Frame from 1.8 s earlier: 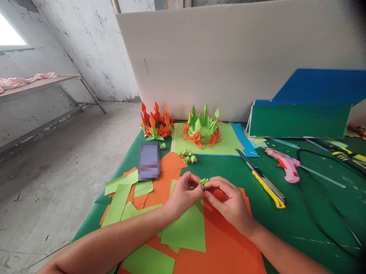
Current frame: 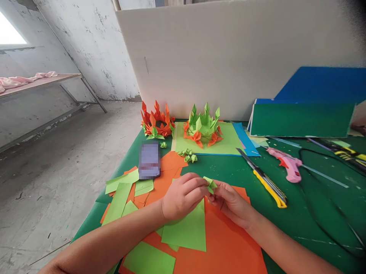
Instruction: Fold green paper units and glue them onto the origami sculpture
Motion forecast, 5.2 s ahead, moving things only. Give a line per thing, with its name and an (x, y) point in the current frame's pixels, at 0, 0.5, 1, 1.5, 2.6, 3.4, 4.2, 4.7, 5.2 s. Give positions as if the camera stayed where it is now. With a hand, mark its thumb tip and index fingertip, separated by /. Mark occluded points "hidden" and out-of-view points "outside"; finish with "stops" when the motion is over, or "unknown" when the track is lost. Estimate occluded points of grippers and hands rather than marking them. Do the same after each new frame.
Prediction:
left hand: (203, 191)/(210, 196) (204, 192)/(213, 188) (202, 184)/(212, 182) (207, 185)/(203, 181) (209, 182)/(205, 175) (208, 180)/(209, 177) (209, 177)/(208, 187) (212, 186)/(208, 178) (207, 180)/(210, 187)
right hand: (209, 186)/(208, 190) (207, 188)/(207, 192) (210, 183)/(212, 188) (212, 185)/(211, 187) (211, 183)/(211, 185) (213, 183)/(213, 187) (211, 189)/(209, 194) (216, 181)/(216, 185) (213, 188)/(211, 193)

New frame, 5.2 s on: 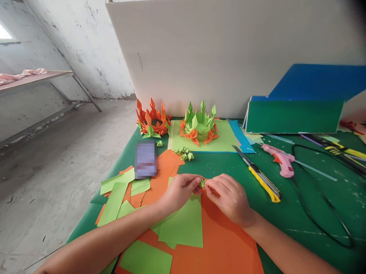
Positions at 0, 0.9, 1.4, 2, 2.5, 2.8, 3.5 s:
small green paper rose: (203, 183) (199, 194) (212, 177) (214, 173) (217, 172) (220, 173) (220, 193)
bunch of green paper roses: (185, 154) (185, 154) (185, 154) (185, 154) (190, 155) (198, 157) (226, 215)
left hand: (203, 178)/(206, 185) (204, 188)/(193, 199) (176, 148)/(176, 136) (167, 145)/(178, 135) (194, 163)/(196, 157) (209, 163)/(205, 157) (222, 194)/(225, 194)
right hand: (209, 186)/(206, 191) (206, 197)/(201, 198) (221, 178)/(219, 182) (223, 175)/(221, 179) (225, 173)/(224, 176) (228, 174)/(227, 178) (224, 150)/(222, 139)

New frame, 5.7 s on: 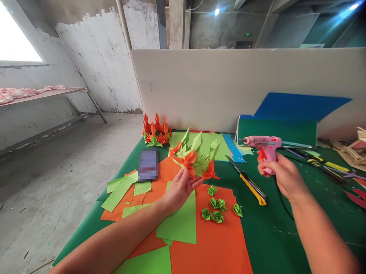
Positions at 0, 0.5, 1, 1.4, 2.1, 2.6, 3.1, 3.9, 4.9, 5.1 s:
green origami crown with orange flowers: (195, 157) (195, 161) (198, 162) (198, 162) (197, 159) (196, 159) (196, 159) (198, 158) (214, 141) (209, 168)
pink hot glue gun: (264, 145) (239, 167) (234, 172) (235, 170) (237, 171) (238, 171) (241, 173) (246, 174) (289, 146) (252, 156)
left hand: (188, 170)/(192, 170) (202, 182)/(204, 178) (202, 184)/(202, 182) (201, 182)/(200, 184) (197, 179)/(196, 184) (196, 178)/(197, 182) (196, 178)/(195, 183) (198, 179)/(194, 185) (209, 147)/(207, 141) (202, 164)/(200, 156)
right hand: (261, 160)/(259, 158) (233, 175)/(243, 174) (234, 177)/(239, 176) (237, 176)/(240, 174) (239, 176)/(243, 180) (240, 176)/(246, 182) (237, 177)/(246, 186) (241, 177)/(247, 184) (261, 157)/(273, 164) (243, 163)/(256, 171)

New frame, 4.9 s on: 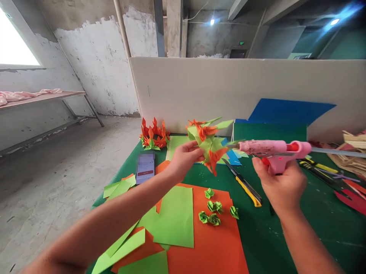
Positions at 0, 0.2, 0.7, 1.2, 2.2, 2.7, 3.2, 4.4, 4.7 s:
small green paper rose: (209, 193) (209, 193) (209, 193) hidden hidden hidden hidden (208, 193) (221, 171)
green origami crown with orange flowers: (210, 145) (206, 171) (195, 171) (197, 175) (195, 182) (193, 180) (188, 173) stops
pink hot glue gun: (277, 150) (244, 159) (220, 166) (224, 168) (217, 169) (216, 172) (230, 156) (218, 182) (218, 182)
left hand: (205, 151)/(203, 145) (198, 167)/(196, 160) (191, 178)/(188, 168) (191, 177)/(189, 167) (185, 178)/(186, 168) (184, 177)/(184, 168) (178, 172)/(176, 162) (175, 172)/(171, 161) (175, 172)/(170, 160)
right hand: (254, 160)/(265, 167) (237, 166)/(249, 174) (227, 170)/(232, 169) (232, 173)/(233, 174) (230, 174)/(229, 173) (230, 174)/(229, 172) (238, 161)/(237, 164) (208, 196)/(207, 192) (221, 174)/(220, 171)

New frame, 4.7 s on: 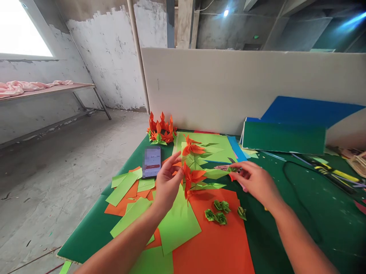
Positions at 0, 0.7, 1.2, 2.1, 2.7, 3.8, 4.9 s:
small green paper rose: (232, 169) (195, 165) (194, 167) (193, 168) stops
left hand: (185, 167)/(180, 153) (191, 171)/(182, 157) (190, 171)/(182, 158) (191, 171)/(188, 160) (192, 169)/(189, 164) stops
right hand: (232, 172)/(230, 169) (204, 170)/(196, 167) (203, 169)/(195, 167) (201, 171)/(195, 169) (201, 172)/(195, 171) (201, 168)/(200, 171) (201, 169)/(199, 171)

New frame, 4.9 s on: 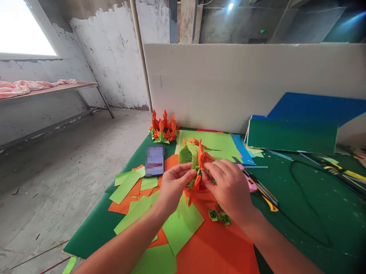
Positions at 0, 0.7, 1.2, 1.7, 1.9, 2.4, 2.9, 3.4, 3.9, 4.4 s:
small green paper rose: (198, 170) (197, 170) (193, 158) (203, 142) hidden hidden hidden hidden hidden hidden
green origami crown with orange flowers: (194, 165) (194, 165) (198, 165) (207, 158) (210, 156) (201, 157) stops
pink hot glue gun: (249, 181) (249, 181) (249, 181) (249, 181) (249, 181) (243, 175) (244, 165) (267, 134) (236, 147) (236, 147)
left hand: (197, 171)/(193, 165) (196, 169)/(192, 164) (189, 162)/(185, 154) (196, 175)/(201, 162) (202, 186)/(204, 162) (199, 171)/(193, 152) stops
right hand: (205, 168)/(204, 170) (204, 169)/(203, 170) (212, 178)/(212, 167) (224, 157)/(227, 152) (229, 153)/(232, 147) (241, 168)/(246, 169) (248, 173)/(252, 171) (261, 153)/(267, 153) (236, 159)/(240, 154) (239, 158)/(239, 148)

